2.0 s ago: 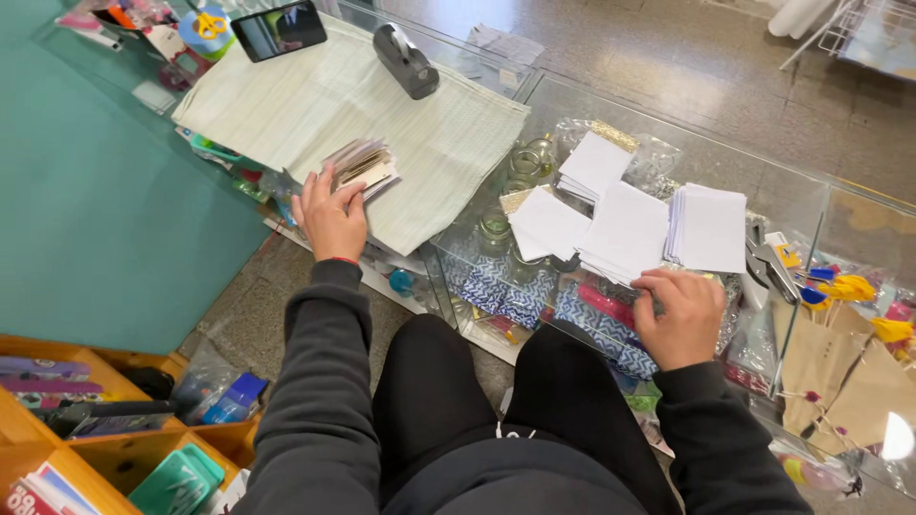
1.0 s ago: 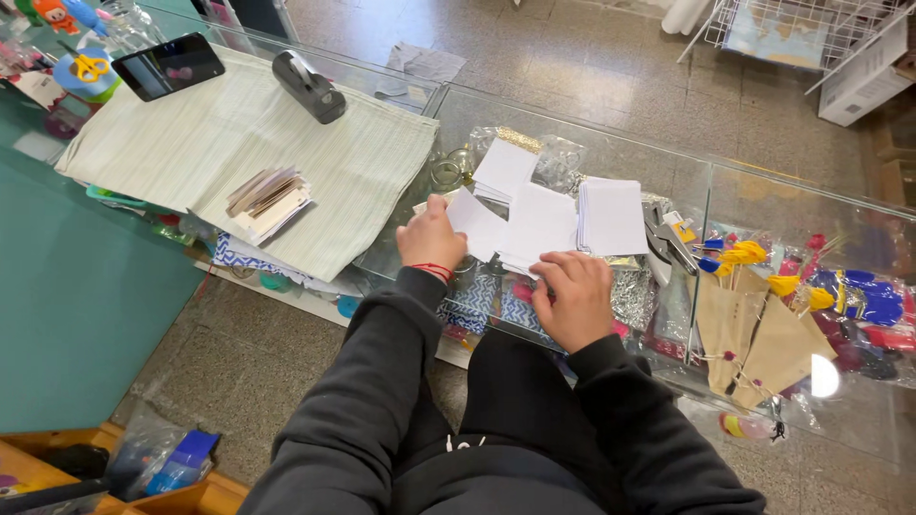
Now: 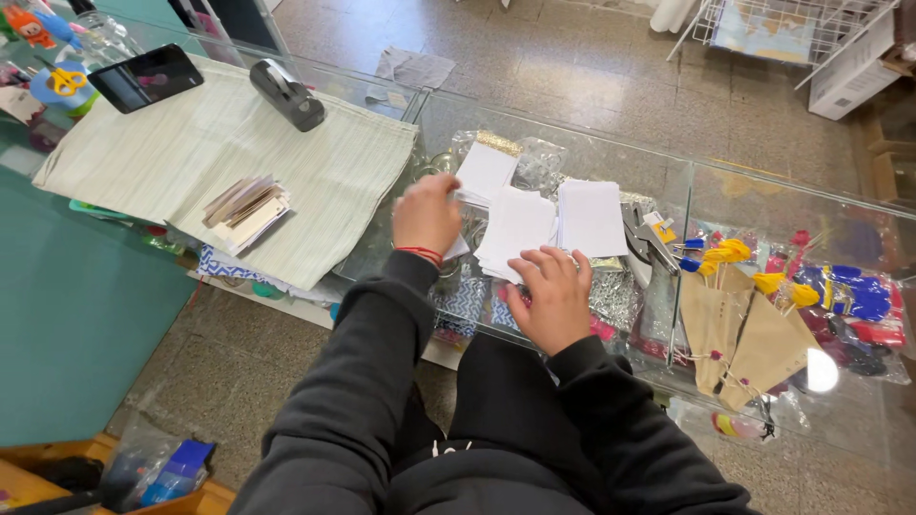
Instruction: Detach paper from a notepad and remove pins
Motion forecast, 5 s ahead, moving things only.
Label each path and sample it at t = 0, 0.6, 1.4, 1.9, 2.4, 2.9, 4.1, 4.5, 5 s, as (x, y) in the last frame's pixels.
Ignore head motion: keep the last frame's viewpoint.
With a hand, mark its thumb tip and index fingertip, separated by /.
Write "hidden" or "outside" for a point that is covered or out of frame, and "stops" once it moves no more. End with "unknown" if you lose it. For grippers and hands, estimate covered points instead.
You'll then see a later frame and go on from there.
gold glitter cardboard notepad header: (412, 215) (414, 212) (466, 222) (491, 249) (469, 262) (449, 274) (463, 270) (462, 279) (485, 271)
white notepad pages: (457, 248) (441, 237) (434, 227) (469, 251) (465, 304) (444, 319) (448, 319) (456, 329) (471, 327)
white notepad sheet: hidden hidden hidden hidden (506, 255) (518, 244) (509, 232) stops
left hand: (454, 205)/(457, 189) (434, 248)/(429, 248) (403, 237)/(415, 235) (444, 262)/(449, 265) (441, 292)/(456, 275) (443, 285)/(445, 282) (452, 288)/(468, 293) (460, 286)/(469, 287) (480, 303)/(485, 295)
right hand: (511, 286)/(511, 264) (518, 288)/(513, 270) (477, 290)/(483, 250) (459, 295)/(493, 230) (499, 271)/(495, 256) (523, 243)/(509, 231) (474, 276)/(463, 249) (468, 288)/(469, 270) (503, 278)/(502, 278)

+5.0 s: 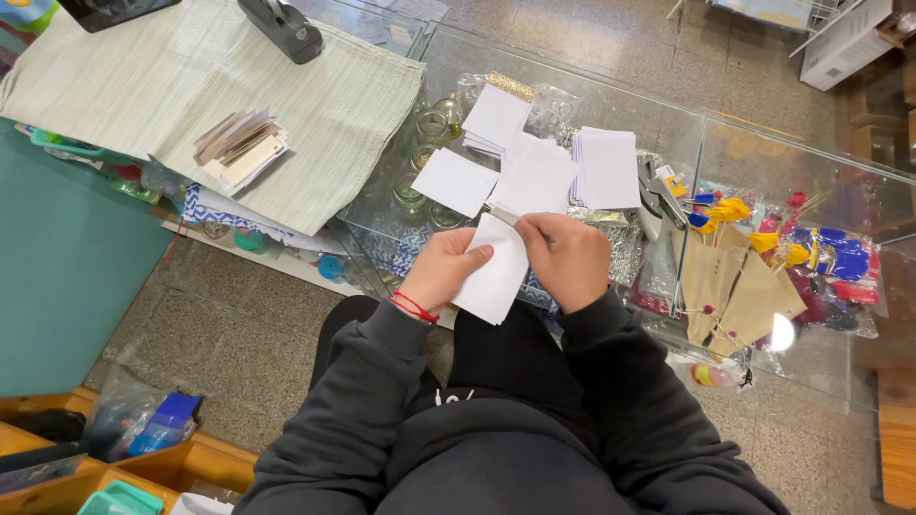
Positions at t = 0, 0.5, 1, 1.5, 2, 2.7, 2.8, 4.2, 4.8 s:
gold glitter cardboard notepad header: (505, 216) (581, 222) (586, 231) (563, 223) (541, 235) (537, 256) (536, 256) (543, 259) (544, 257)
white notepad pages: (491, 272) (515, 194) (539, 172) stops
left hand: (499, 249)/(503, 241) (500, 185)/(498, 153) (525, 177)/(517, 115) (572, 234)/(560, 213) (550, 236)/(539, 213) (556, 261)/(553, 232) (555, 263)/(552, 234) (562, 259)/(557, 243) (553, 254)/(552, 236)
right hand: (523, 224)/(521, 225) (594, 218)/(581, 206) (601, 229)/(590, 210) (589, 231)/(585, 209) (567, 238)/(564, 224) (550, 262)/(540, 264) (546, 263)/(537, 264) (554, 270)/(540, 259) (548, 265)/(538, 262)

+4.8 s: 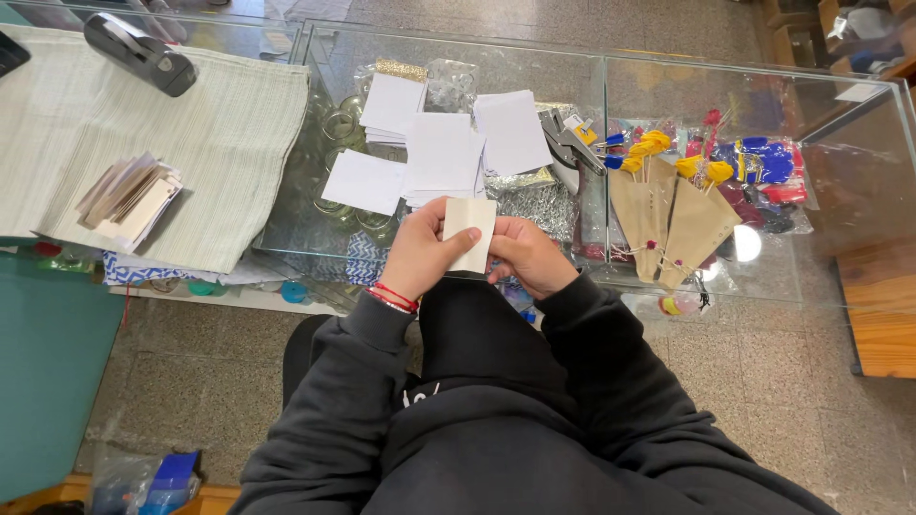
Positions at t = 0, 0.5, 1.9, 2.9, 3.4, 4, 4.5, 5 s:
gold glitter cardboard notepad header: (468, 235) (469, 237) (434, 223) (224, 226) (119, 219) (145, 208) stops
white paper sheets: (365, 182) (365, 182) (365, 182) (365, 182) (365, 182) (377, 201) (377, 237) (455, 150)
left hand: (474, 230)/(471, 212) (476, 231)/(474, 214) (440, 212)/(439, 204) (227, 222)/(226, 223) (202, 186)/(196, 171) (382, 217)/(382, 179) (364, 255)/(371, 246) (451, 171)/(447, 143)
right hand: (474, 242)/(466, 241) (479, 242)/(468, 239) (579, 207)/(577, 207) (468, 214)/(460, 205) (468, 213)/(458, 208) (469, 214)/(460, 209) (469, 216)/(460, 210) (471, 216)/(468, 214)

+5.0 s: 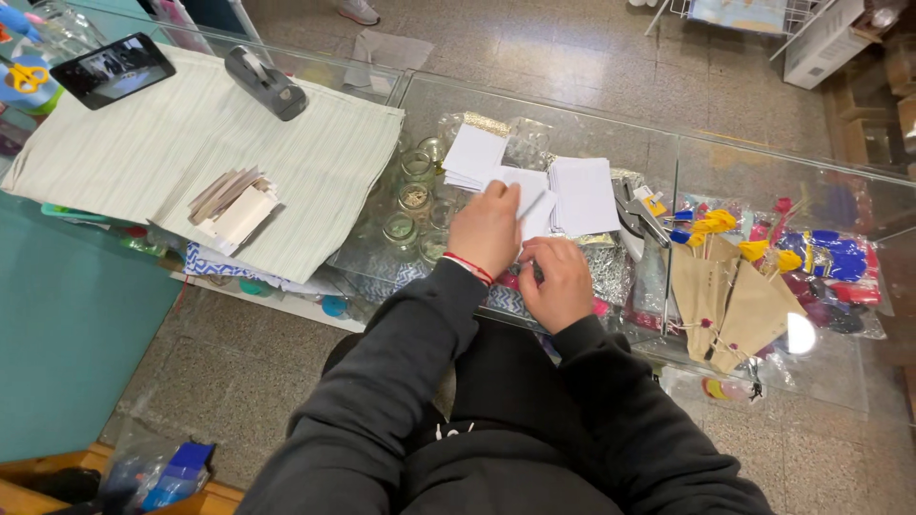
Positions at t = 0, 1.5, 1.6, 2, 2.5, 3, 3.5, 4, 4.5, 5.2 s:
left hand: (514, 221)/(515, 195) (509, 222)/(489, 201) (508, 222)/(489, 194) (508, 223)/(495, 184) (507, 230)/(496, 193) (498, 227)/(491, 194) (490, 229)/(491, 204) (478, 219)/(482, 196) (492, 159)/(475, 129) (487, 168)/(465, 123)
right hand: (525, 265)/(523, 263) (520, 252)/(531, 232) (521, 252)/(532, 232) (523, 254)/(528, 233) (529, 255)/(539, 222) (512, 264)/(543, 212) (511, 262)/(543, 217) (524, 251)/(542, 220) (528, 254)/(534, 230) (534, 252)/(530, 242)

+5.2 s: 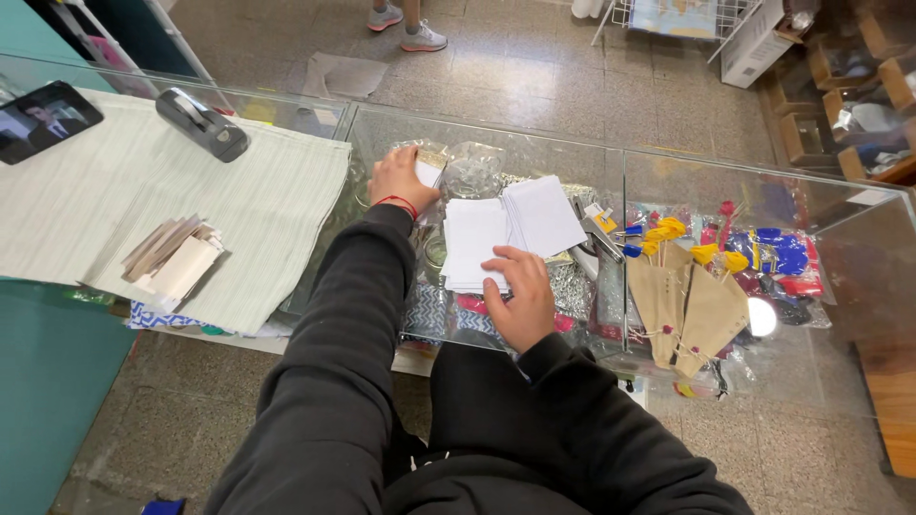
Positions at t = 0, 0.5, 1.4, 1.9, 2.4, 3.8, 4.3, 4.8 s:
stack of small white notepads: (421, 175) (389, 227) (379, 233) stops
white notepad pages: hidden hidden (428, 315) (453, 338) (459, 339) (425, 359) (402, 376) (434, 288)
gold glitter cardboard notepad header: (428, 156) (379, 193) (459, 240) (490, 266) (497, 277) (452, 293) (441, 296) (375, 270)
left hand: (440, 194)/(414, 151) (398, 226)/(357, 178) (416, 252)/(455, 249) (467, 290)/(483, 273) (474, 295)/(489, 281) (453, 292)/(457, 299) (447, 286)/(448, 294) (379, 267)/(389, 265)
right hand: (491, 281)/(486, 270) (490, 282)/(485, 273) (451, 333)/(467, 272) (488, 294)/(504, 254) (479, 291)/(505, 275) (468, 298)/(467, 292) (456, 304)/(457, 305) (492, 215)/(486, 202)

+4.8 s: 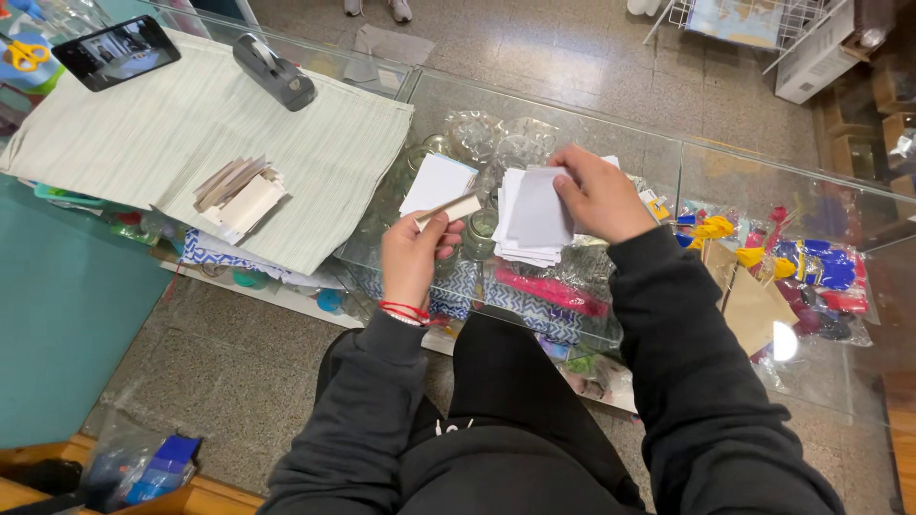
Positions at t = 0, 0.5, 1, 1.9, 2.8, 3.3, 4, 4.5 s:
gold glitter cardboard notepad header: (448, 212) (449, 214) (480, 236) (489, 241) (488, 243) (488, 251) (493, 254) (505, 254)
left hand: (444, 215)/(452, 215) (441, 221)/(452, 224) (480, 243)/(479, 245) (489, 243)/(485, 250) (489, 250)/(485, 252) (487, 254)/(481, 256) (497, 257)/(487, 259) (510, 259)/(498, 263)
right hand: (557, 179)/(551, 167) (517, 192)/(507, 185) (486, 241)/(488, 249) (492, 251)/(493, 260) (499, 251)/(490, 262) (485, 261)/(494, 263) (490, 265)/(500, 269) (501, 266)/(501, 264)

